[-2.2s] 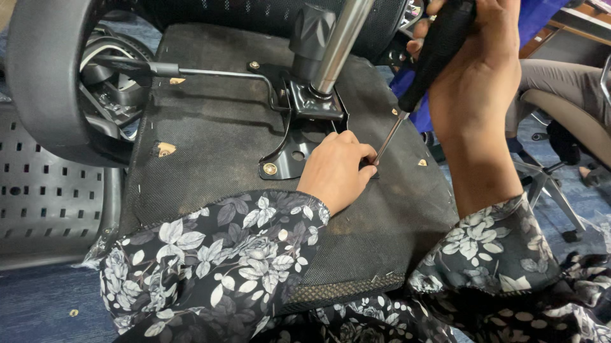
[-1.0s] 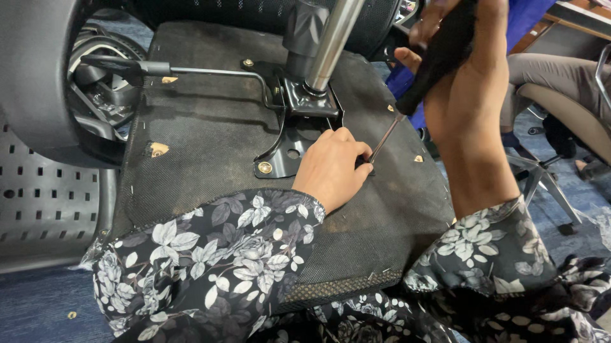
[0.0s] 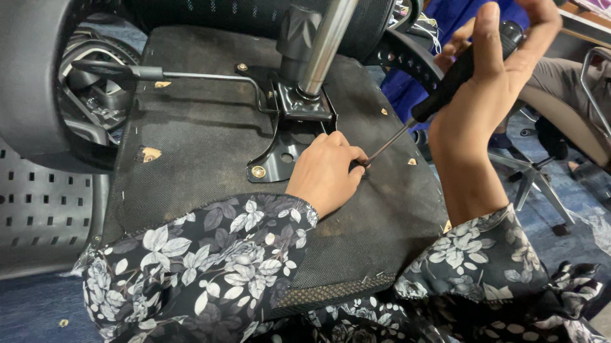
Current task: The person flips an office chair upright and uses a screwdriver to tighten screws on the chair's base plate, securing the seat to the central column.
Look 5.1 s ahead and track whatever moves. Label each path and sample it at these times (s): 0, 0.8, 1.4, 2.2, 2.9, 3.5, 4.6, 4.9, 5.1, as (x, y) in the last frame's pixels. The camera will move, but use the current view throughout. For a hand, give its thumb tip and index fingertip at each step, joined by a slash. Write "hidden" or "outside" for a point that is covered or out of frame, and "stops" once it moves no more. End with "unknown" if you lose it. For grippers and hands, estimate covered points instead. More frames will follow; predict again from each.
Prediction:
black-handled screwdriver: (436, 99) (422, 84) (414, 90) (417, 92) (419, 91) (416, 89) (414, 94) (431, 93) (424, 91)
right hand: (491, 8)/(504, 4) (473, 5)/(468, 10) (459, 1)/(457, 2) (470, 16)/(457, 23) (469, 11)/(464, 22) (487, 21)/(481, 6) (454, 23)/(457, 14) (510, 25)/(491, 9) (477, 15)/(462, 15)

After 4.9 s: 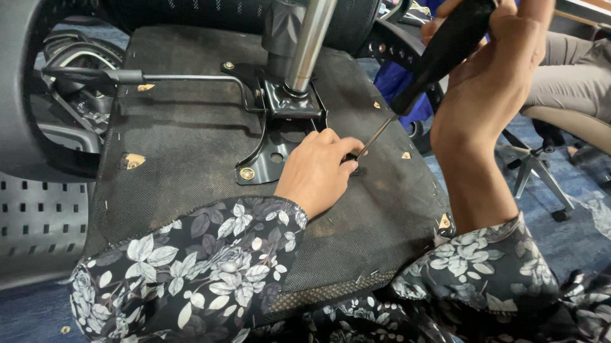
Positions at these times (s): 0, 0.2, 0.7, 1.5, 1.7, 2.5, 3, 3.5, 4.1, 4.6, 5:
black-handled screwdriver: (420, 84) (412, 82) (407, 81) (414, 82) (415, 83) (418, 81) (418, 80) (432, 81) (416, 78) (411, 79) (420, 79)
right hand: (498, 8)/outside outside/(449, 0) (468, 19)/outside (494, 19)/outside (497, 16)/(476, 5) (461, 17)/outside (505, 17)/(469, 7) (515, 21)/(503, 3) (481, 4)/(464, 13) (439, 11)/outside (495, 26)/outside

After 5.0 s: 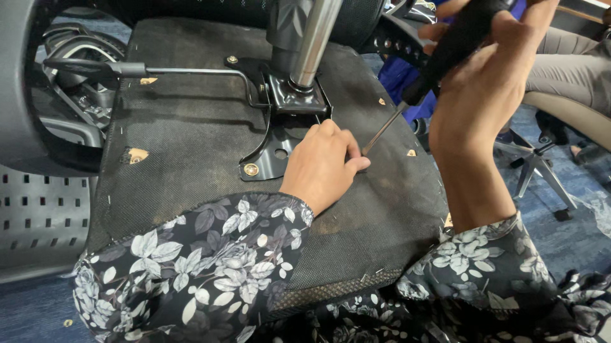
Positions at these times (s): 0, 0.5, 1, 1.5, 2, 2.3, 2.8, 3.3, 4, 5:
black-handled screwdriver: (428, 76) (419, 75) (419, 75) (425, 75) (421, 75) (416, 70) (372, 110) (378, 103) (392, 87) (399, 76)
left hand: (365, 163)/(351, 154) (362, 161)/(357, 157) (363, 159)/(366, 157) (366, 162)/(358, 153) (364, 162)/(353, 157) (369, 167)/(351, 150) (364, 161)/(355, 155) (362, 161)/(360, 146) (362, 159)/(357, 150) (360, 156)/(355, 149)
right hand: (507, 22)/outside (459, 6)/outside (446, 17)/outside (504, 14)/outside (451, 34)/(464, 9) (407, 80)/(392, 72) (378, 108)/(372, 117) (362, 114)/(381, 106) (384, 107)/(390, 83) (383, 108)/(406, 74)

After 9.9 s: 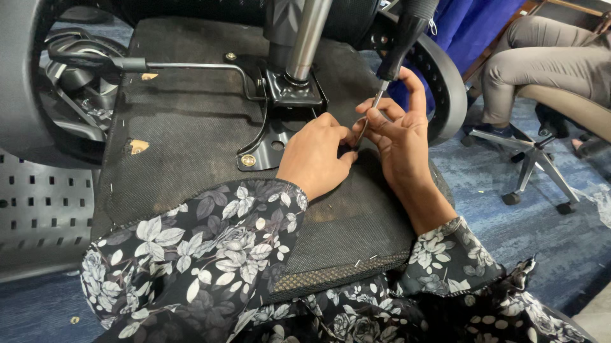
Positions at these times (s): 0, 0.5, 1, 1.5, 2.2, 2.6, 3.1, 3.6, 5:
black-handled screwdriver: (389, 71) (388, 72) (387, 71) (389, 75) (386, 74) (359, 66) (352, 67) (369, 71) (402, 74)
right hand: (372, 109)/(399, 70) (372, 110)/(395, 72) (370, 111)/(396, 71) (394, 94)/(376, 90) (396, 80)/(389, 77) (378, 73)/(389, 57) (354, 78)/(356, 65) (373, 73)/(376, 62) (415, 83)/(410, 64)

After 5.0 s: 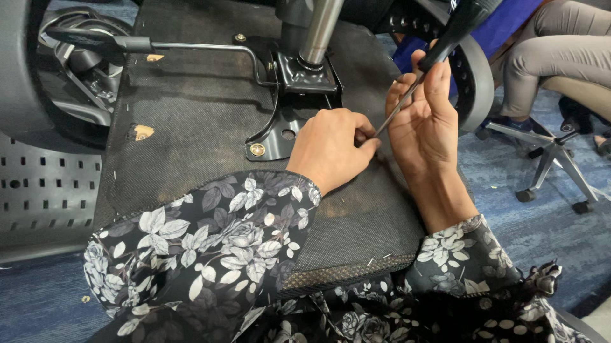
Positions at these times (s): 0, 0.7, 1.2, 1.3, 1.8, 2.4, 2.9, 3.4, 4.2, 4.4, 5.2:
black-handled screwdriver: (431, 59) (426, 60) (415, 60) (416, 60) (407, 63) (409, 57) (414, 63) (431, 64) (422, 63) stops
left hand: (375, 142)/(369, 136) (371, 144)/(367, 137) (371, 143)/(365, 138) (370, 142)/(367, 137) (370, 143)/(367, 141) (372, 145)/(366, 143) (375, 150)/(367, 141) (370, 146)/(373, 146) (370, 152)/(363, 144) stops
right hand: (444, 70)/(439, 48) (432, 71)/(433, 44) (419, 70)/(418, 45) (418, 70)/(417, 46) (403, 75)/(417, 57) (423, 66)/(402, 28) (392, 82)/(405, 41) (436, 69)/(427, 30) (442, 59)/(424, 24) (419, 74)/(411, 42) (399, 80)/(407, 56)

